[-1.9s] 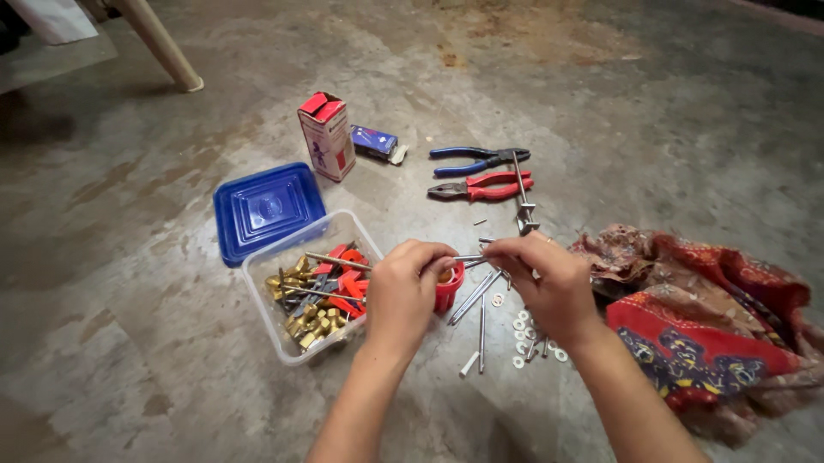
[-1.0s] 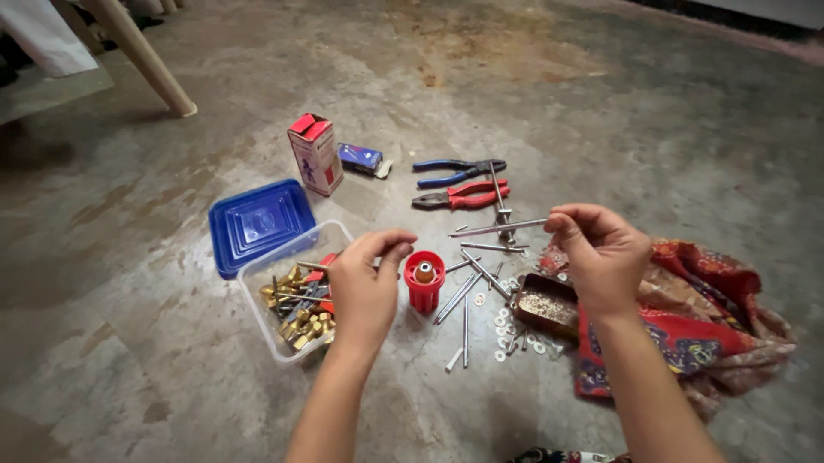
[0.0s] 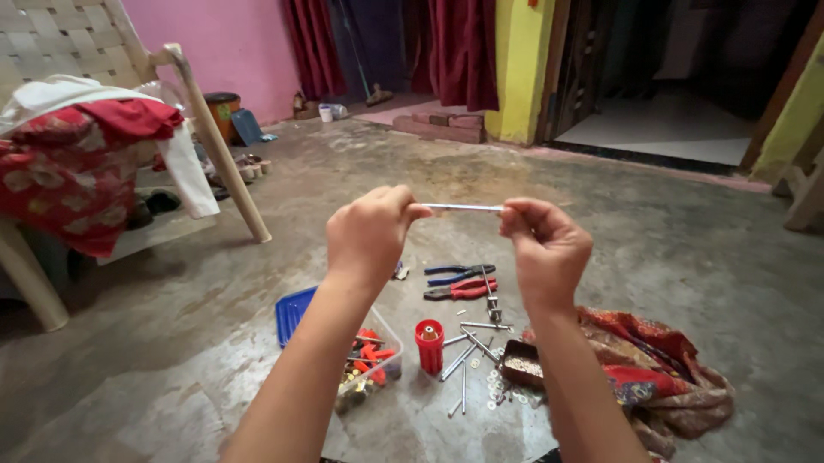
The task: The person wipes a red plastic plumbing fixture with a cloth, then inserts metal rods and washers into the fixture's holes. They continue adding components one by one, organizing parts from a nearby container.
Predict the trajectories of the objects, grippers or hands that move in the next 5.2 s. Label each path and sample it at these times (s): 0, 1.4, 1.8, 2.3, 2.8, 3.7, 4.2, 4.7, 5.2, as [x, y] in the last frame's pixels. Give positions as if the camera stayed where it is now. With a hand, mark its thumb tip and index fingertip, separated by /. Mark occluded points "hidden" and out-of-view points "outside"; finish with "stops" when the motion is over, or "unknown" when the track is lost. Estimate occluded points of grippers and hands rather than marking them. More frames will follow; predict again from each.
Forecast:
thin silver metal rod: [463, 207] [442, 300] [426, 287] [426, 298] [405, 306] [404, 308] hidden hidden hidden
left hand: [432, 204]/[408, 208] [415, 287]/[414, 293] [398, 286]/[403, 288] [413, 298]/[416, 290] [393, 305]/[402, 298] [397, 305]/[402, 298] [401, 312]/[406, 303] [403, 318]/[410, 305] [407, 318]/[414, 308]
right hand: [506, 208]/[508, 202] [469, 310]/[470, 308] [514, 327]/[515, 314] [455, 317]/[454, 299] [467, 320]/[464, 300] [465, 331]/[461, 314] [465, 334]/[460, 318] [456, 373]/[444, 360] [452, 382]/[442, 375]

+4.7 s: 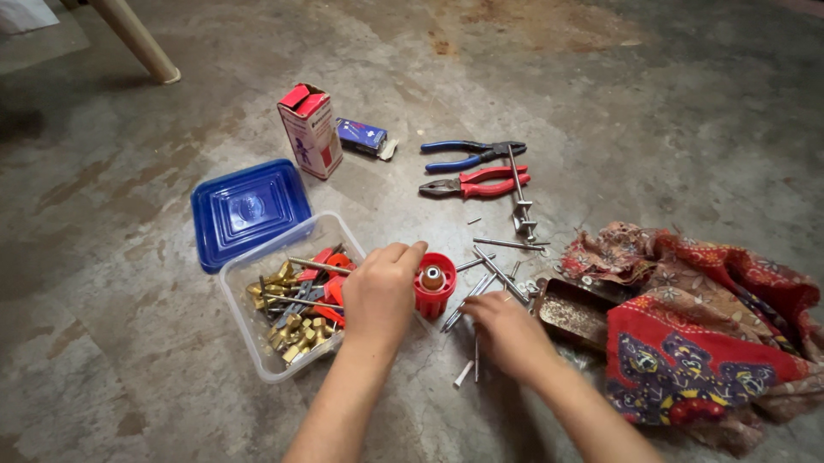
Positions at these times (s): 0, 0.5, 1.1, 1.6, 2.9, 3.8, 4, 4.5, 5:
thin silver metal rod: [463, 301] [464, 301] [491, 277] [524, 247] [474, 266] [466, 265] [459, 260] [444, 257] [430, 254]
left hand: [409, 268]/[421, 246] [416, 270]/[428, 253] [466, 281]/[475, 246] [414, 260]/[419, 249] [453, 311]/[443, 266] [452, 307]/[439, 261] [452, 306]/[437, 258] [453, 302]/[435, 256] [446, 288]/[421, 243]
right hand: [479, 329]/[461, 308] [470, 334]/[455, 322] [509, 263]/[514, 256] [577, 233]/[585, 229] [493, 276]/[498, 268] [476, 277]/[478, 243] [478, 286]/[486, 234] [487, 292]/[482, 242] [463, 335]/[448, 325]

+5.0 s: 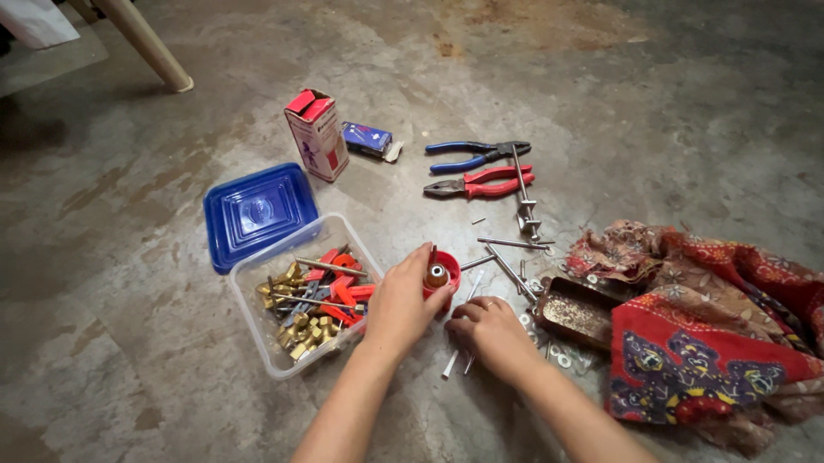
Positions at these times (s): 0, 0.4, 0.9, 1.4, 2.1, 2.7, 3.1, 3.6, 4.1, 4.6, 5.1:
red plastic plumbing fixture: [442, 279] [431, 276] [431, 276] [431, 276] [431, 276] [439, 288] [448, 295] [445, 289] [438, 286] [439, 299] [435, 291]
thin silver metal rod: [471, 295] [485, 283] [519, 255] [491, 266] [478, 261] [464, 278] [459, 278] hidden hidden hidden hidden
left hand: [449, 288]/[425, 244] [455, 275]/[439, 233] [476, 275]/[466, 274] [461, 265]/[454, 266] [407, 266]/[408, 239] [451, 310]/[433, 252] [456, 319]/[446, 258] [454, 309]/[439, 260] [448, 293]/[429, 251] [437, 278]/[435, 271] [436, 248]/[433, 242]
right hand: [468, 335]/[453, 325] [496, 279]/[492, 270] [566, 233]/[568, 230] [521, 242]/[519, 231] [530, 246]/[518, 241] [490, 274]/[486, 261] [474, 280]/[477, 266] [493, 289]/[491, 272] [500, 323]/[487, 313] [452, 286]/[449, 269] [456, 273]/[459, 263]

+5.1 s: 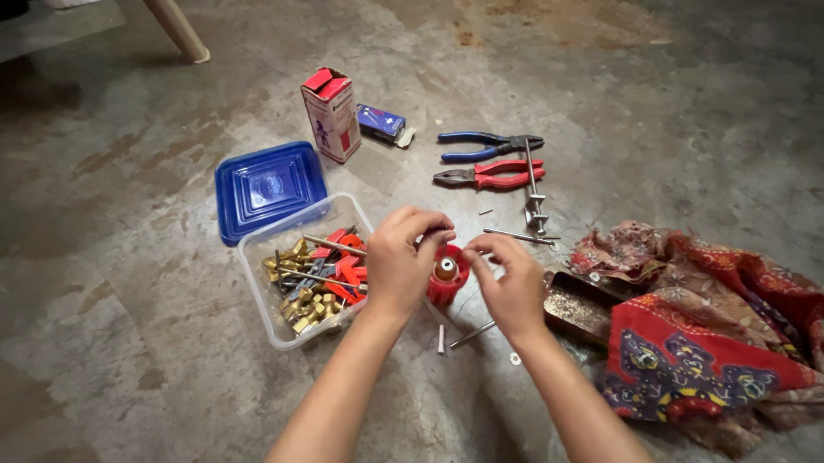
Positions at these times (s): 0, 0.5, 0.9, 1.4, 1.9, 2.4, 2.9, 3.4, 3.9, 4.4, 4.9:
thin silver metal rod: hidden hidden hidden hidden hidden hidden [387, 197] [393, 282] hidden hidden hidden
thin silver metal rod: hidden hidden hidden [476, 194] [461, 180] [464, 239] [469, 246] [416, 226] [438, 211] [462, 201] [466, 233]
left hand: [448, 228]/[446, 222] [405, 209]/[410, 196] [435, 236]/[434, 233] [424, 190]/[447, 209] [453, 213]/[453, 217] [436, 219]/[426, 217] [385, 201]/[392, 185] [378, 186]/[381, 172] [388, 174]/[397, 180] [413, 195]/[412, 191] [364, 177]/[383, 172]
right hand: [466, 255]/[469, 247] [456, 252]/[455, 238] [469, 237]/[472, 233] [498, 227]/[504, 228] [468, 245]/[494, 187] [491, 223]/[501, 206] [477, 235]/[479, 223] [477, 226]/[471, 210] [488, 225]/[484, 211] [515, 207]/[521, 198] [489, 225]/[496, 214]

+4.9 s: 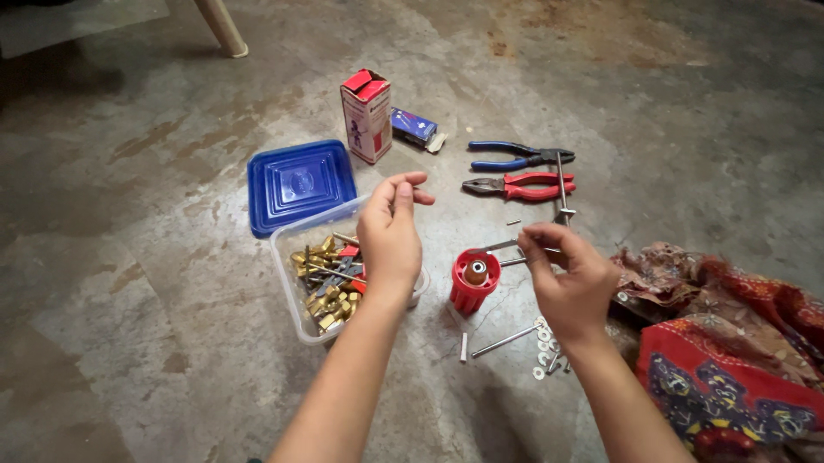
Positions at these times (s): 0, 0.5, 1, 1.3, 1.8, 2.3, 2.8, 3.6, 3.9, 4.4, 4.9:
thin silver metal rod: hidden hidden hidden hidden hidden [497, 253] [504, 206] [457, 246] [458, 250] hidden hidden
metal rod with ring end: [505, 341] [505, 341] [505, 341] [505, 341] [505, 341] [505, 341] [505, 341] [505, 341] [505, 341] [483, 350] [498, 328]
left hand: [404, 182]/[422, 178] [466, 256]/[464, 233] [476, 294]/[476, 257] [478, 296]/[472, 256] [456, 205]/[447, 176] [473, 211]/[480, 193] [449, 191]/[453, 186] [454, 227]/[458, 225] [453, 237]/[462, 224] [442, 228]/[459, 214] [450, 219]/[460, 206]
right hand: [525, 237]/[533, 228] [508, 253]/[507, 242] [503, 264]/[489, 244] [506, 254]/[498, 234] [504, 244]/[503, 224] [524, 237]/[525, 228] [565, 218]/[566, 214] [554, 227]/[560, 201] [559, 225]/[564, 202] [498, 351]/[491, 336] [489, 339]/[485, 325]

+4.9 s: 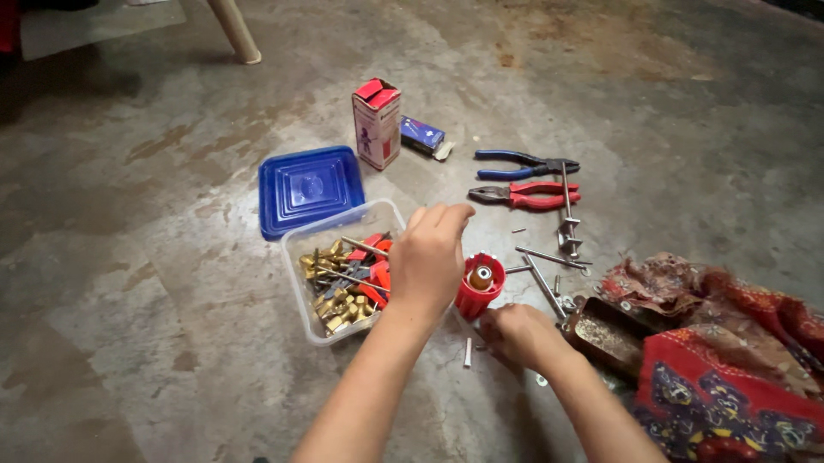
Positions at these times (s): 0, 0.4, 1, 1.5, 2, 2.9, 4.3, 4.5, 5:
metal rod with ring end: [506, 334] [524, 311] [565, 258] [556, 251] [564, 233] stops
left hand: [460, 224]/[470, 212] [462, 225]/[472, 213] [463, 263]/[475, 241] [462, 273]/[471, 246] [487, 260]/[496, 238] [499, 249]/[500, 239] [489, 241]/[489, 223] [490, 243]/[491, 225] [508, 257]/[502, 233]
right hand: [496, 345]/[491, 331] [509, 333]/[500, 313] [572, 240]/[579, 209] [575, 236]/[586, 210] [616, 214]/[623, 207] [626, 215]/[631, 210] stops

